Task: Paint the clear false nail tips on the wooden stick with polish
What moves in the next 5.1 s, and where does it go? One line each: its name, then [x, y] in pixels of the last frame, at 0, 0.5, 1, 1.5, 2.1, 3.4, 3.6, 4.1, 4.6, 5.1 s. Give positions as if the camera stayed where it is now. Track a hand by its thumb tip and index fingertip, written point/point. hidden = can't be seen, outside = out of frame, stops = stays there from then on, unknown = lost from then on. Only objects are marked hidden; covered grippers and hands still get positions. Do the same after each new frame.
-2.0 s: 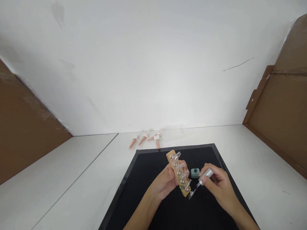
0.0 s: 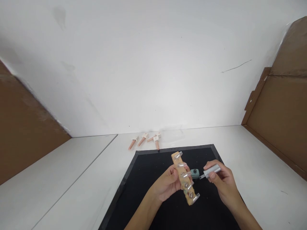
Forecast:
wooden stick with clear false nail tips: [184, 178] [185, 178] [187, 179] [186, 180] [189, 185] [189, 186] [191, 186] stops
left hand: [177, 171]/[187, 169] [179, 171]/[188, 169] [182, 172]/[190, 171] [180, 173]/[189, 171] [182, 181]/[191, 177] [184, 185]/[192, 178] [187, 186]/[194, 180] [187, 188]/[194, 183] [186, 190]/[194, 183] [188, 188]/[195, 184]
right hand: [208, 171]/[204, 171] [211, 177]/[203, 176] [205, 178]/[201, 177] [209, 176]/[204, 176] [210, 177]/[204, 175] [211, 173]/[206, 172] [210, 181]/[203, 174] [209, 172]/[204, 171] [207, 171]/[203, 173] [207, 177]/[201, 175]

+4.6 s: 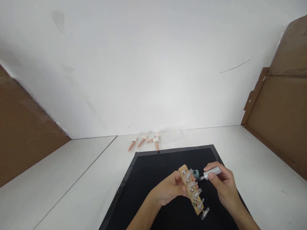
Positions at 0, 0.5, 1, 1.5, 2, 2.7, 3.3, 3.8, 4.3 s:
wooden stick with clear false nail tips: [191, 190] [192, 189] [191, 194] [193, 197] [193, 198] [193, 199] [192, 201] [192, 204] [194, 203]
left hand: [186, 192]/[194, 184] [188, 189]/[195, 185] [186, 188]/[195, 186] [188, 189]/[197, 190] [188, 191]/[197, 190] [187, 194]/[197, 192] [188, 198]/[196, 196] [188, 201]/[196, 199] [191, 201]/[198, 199]
right hand: [207, 172]/[203, 174] [207, 178]/[201, 176] [212, 169]/[207, 170] [207, 178]/[202, 173] [204, 178]/[200, 172] [206, 179]/[201, 174] [211, 176]/[205, 173] [211, 171]/[207, 172] [209, 177]/[203, 175]

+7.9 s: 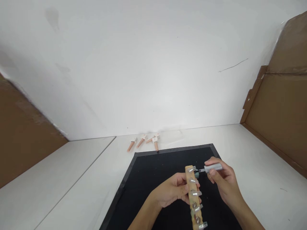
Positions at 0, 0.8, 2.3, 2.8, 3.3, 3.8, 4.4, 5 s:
wooden stick with clear false nail tips: [194, 196] [192, 196] [189, 190] [188, 187] [188, 188] [187, 186] [186, 183] [187, 182]
silver nail polish brush cap: [213, 168] [213, 166] [216, 165] [217, 165] [217, 168] [218, 168] [218, 173] [215, 177]
left hand: [191, 188]/[198, 187] [188, 187]/[196, 188] [183, 186]/[191, 181] [182, 193]/[184, 178] [182, 197]/[183, 179] [180, 194]/[182, 178] [179, 187]/[179, 175] [180, 185]/[180, 174]
right hand: [210, 169]/[205, 166] [210, 166]/[205, 163] [215, 163]/[208, 163] [217, 162]/[210, 165] [219, 163]/[211, 170] [218, 164]/[210, 171] [220, 169]/[210, 178] [217, 175]/[207, 183]

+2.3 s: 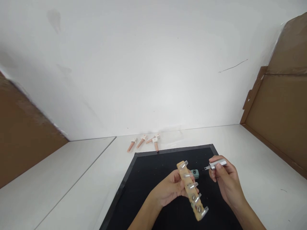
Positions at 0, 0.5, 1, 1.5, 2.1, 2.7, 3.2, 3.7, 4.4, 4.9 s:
wooden stick with clear false nail tips: [191, 189] [190, 186] [189, 187] [189, 185] [187, 182] stops
silver nail polish brush cap: [217, 164] [218, 164] [219, 167] [219, 167] [220, 172] [216, 176] stops
left hand: [185, 185]/[193, 180] [184, 192]/[185, 178] [184, 196]/[185, 178] [182, 192]/[183, 178] [180, 185]/[180, 175] stops
right hand: [216, 162]/[210, 162] [218, 161]/[211, 164] [220, 162]/[212, 169] [219, 163]/[212, 171] [222, 168]/[212, 177] [219, 174]/[209, 182] [218, 174]/[208, 182] stops

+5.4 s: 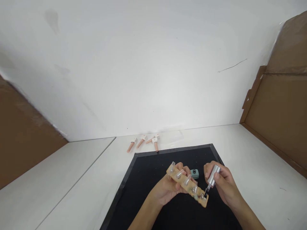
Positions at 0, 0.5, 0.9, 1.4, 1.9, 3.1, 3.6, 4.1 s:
wooden stick with clear false nail tips: [187, 185] [187, 186] [186, 186] [186, 188] [189, 188] [191, 189] [191, 191] [190, 193]
left hand: [180, 187]/[180, 176] [179, 188]/[180, 177] [178, 189]/[180, 177] [177, 191]/[179, 179] [181, 189]/[183, 178] [182, 190]/[184, 178] [182, 191]/[184, 179] [181, 194]/[184, 181]
right hand: [214, 172]/[206, 182] [215, 171]/[207, 179] [215, 169]/[207, 178] [217, 166]/[210, 175] [215, 180]/[204, 182] [213, 182]/[202, 184] [212, 179]/[202, 182] [213, 175]/[203, 179]

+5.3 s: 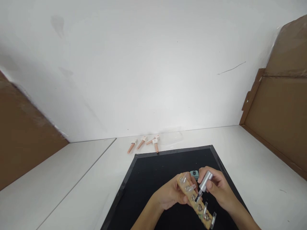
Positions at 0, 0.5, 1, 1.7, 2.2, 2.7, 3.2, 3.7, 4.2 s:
wooden stick with clear false nail tips: [195, 201] [195, 200] [194, 199] [194, 199] [193, 200] [192, 201] [191, 202] [190, 203] [188, 198]
silver nail polish brush cap: [205, 181] [205, 182] [206, 182] [206, 182] [206, 181] [206, 179] [207, 178] [209, 174] [211, 176]
left hand: [188, 205]/[192, 190] [187, 203]/[189, 189] [186, 203]/[189, 187] [187, 202]/[189, 189] [185, 203]/[189, 188] [184, 205]/[187, 189] [183, 205]/[185, 189] [181, 207]/[185, 190] [181, 200]/[185, 186]
right hand: [208, 183]/[200, 186] [206, 183]/[200, 187] [206, 186]/[200, 188] [206, 185]/[199, 187] [207, 182]/[200, 186] [208, 179]/[201, 184] [207, 176]/[201, 182] [209, 170]/[203, 178] [210, 177]/[206, 182]

